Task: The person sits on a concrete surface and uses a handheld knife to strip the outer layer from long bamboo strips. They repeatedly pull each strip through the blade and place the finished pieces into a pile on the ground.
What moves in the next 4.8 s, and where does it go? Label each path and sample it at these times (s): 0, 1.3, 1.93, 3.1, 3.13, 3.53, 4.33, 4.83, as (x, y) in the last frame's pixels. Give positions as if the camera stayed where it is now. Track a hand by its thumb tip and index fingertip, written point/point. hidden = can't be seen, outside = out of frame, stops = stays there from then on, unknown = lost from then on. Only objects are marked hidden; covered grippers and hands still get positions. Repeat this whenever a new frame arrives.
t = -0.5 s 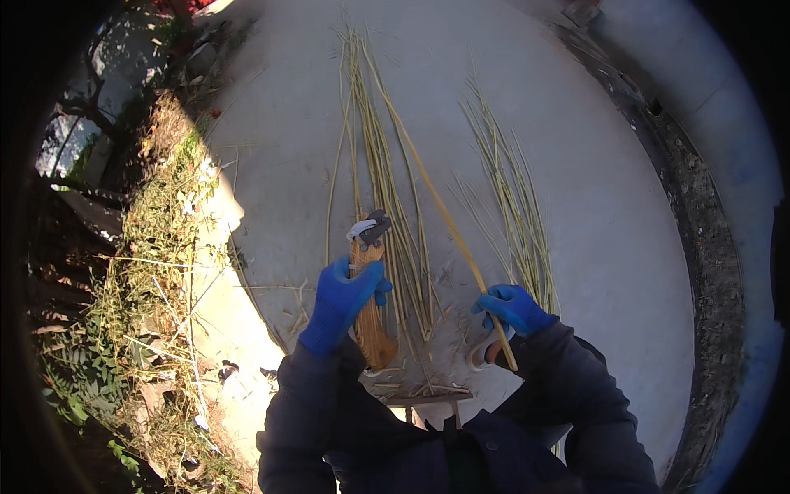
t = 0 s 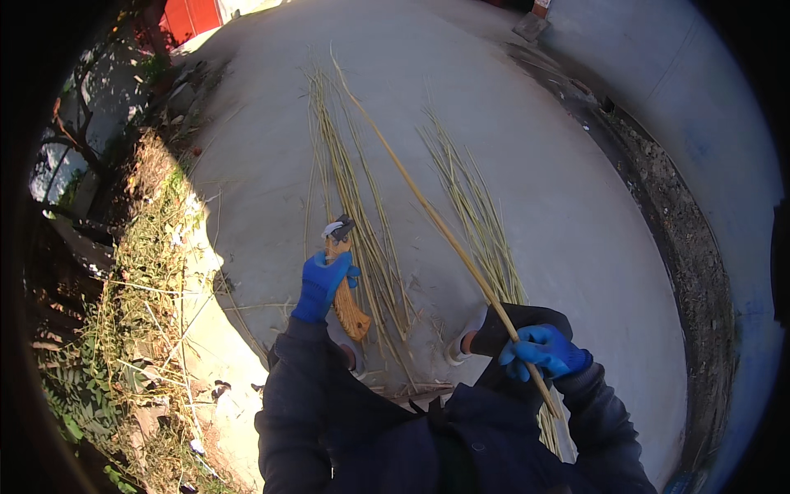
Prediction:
wooden-handled stripping knife: (342, 277) (421, 394) (432, 331) (435, 264) (446, 272) (343, 225) (349, 252) (268, 211)
long bamboo strip: (432, 212) (482, 226) (486, 196) (443, 218) (454, 225) (416, 260) (444, 303) (474, 321)
left hand: (347, 254)/(347, 255) (435, 403)/(426, 393) (448, 334)/(442, 325) (438, 239)/(437, 240) (454, 251)/(452, 253) (345, 200)/(349, 198) (346, 227)/(350, 225) (260, 188)/(266, 183)
right hand: (515, 342)/(505, 354) (459, 317)/(456, 317) (516, 189)/(485, 187) (541, 360)/(539, 341) (531, 346)/(527, 328) (540, 395)/(541, 384) (534, 388)/(533, 379) (613, 419)/(615, 414)

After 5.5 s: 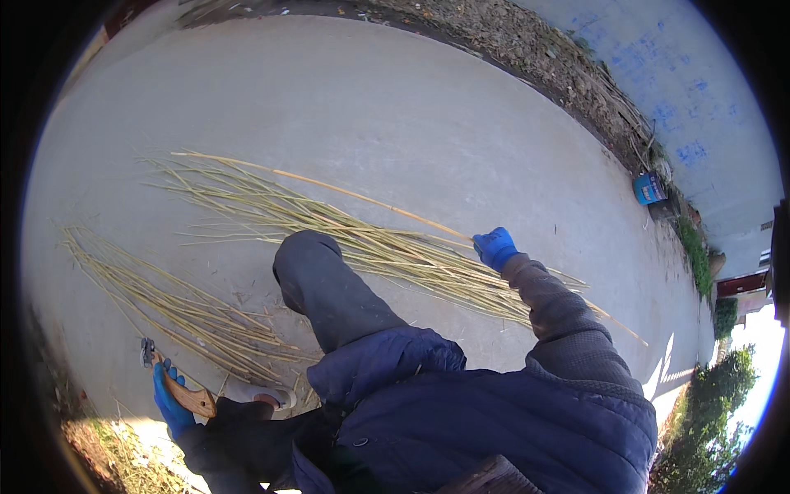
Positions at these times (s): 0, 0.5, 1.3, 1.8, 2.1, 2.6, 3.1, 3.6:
wooden-handled stripping knife: (172, 380) (175, 384) (175, 388) (174, 400) (174, 399) (171, 404) (185, 398) (271, 447)
long bamboo strip: (432, 224) (404, 258) hidden hidden hidden hidden hidden hidden
long bamboo strip: hidden hidden (169, 279) (169, 279) (166, 272) (154, 272) (150, 303) (144, 234)
left hand: (157, 374)/(159, 360) (163, 371)/(165, 361) (158, 375)/(170, 368) (165, 399)/(185, 396) (168, 399)/(183, 395) (152, 394)/(163, 384) (165, 387)/(174, 379) (275, 444)/(277, 438)
right hand: (476, 246)/(479, 246) (464, 278)/(462, 279) (258, 217)/(265, 210) (262, 316)/(269, 305) (265, 311)/(270, 303) (238, 294)/(238, 297) (238, 359)/(233, 360) (186, 365)/(188, 357)

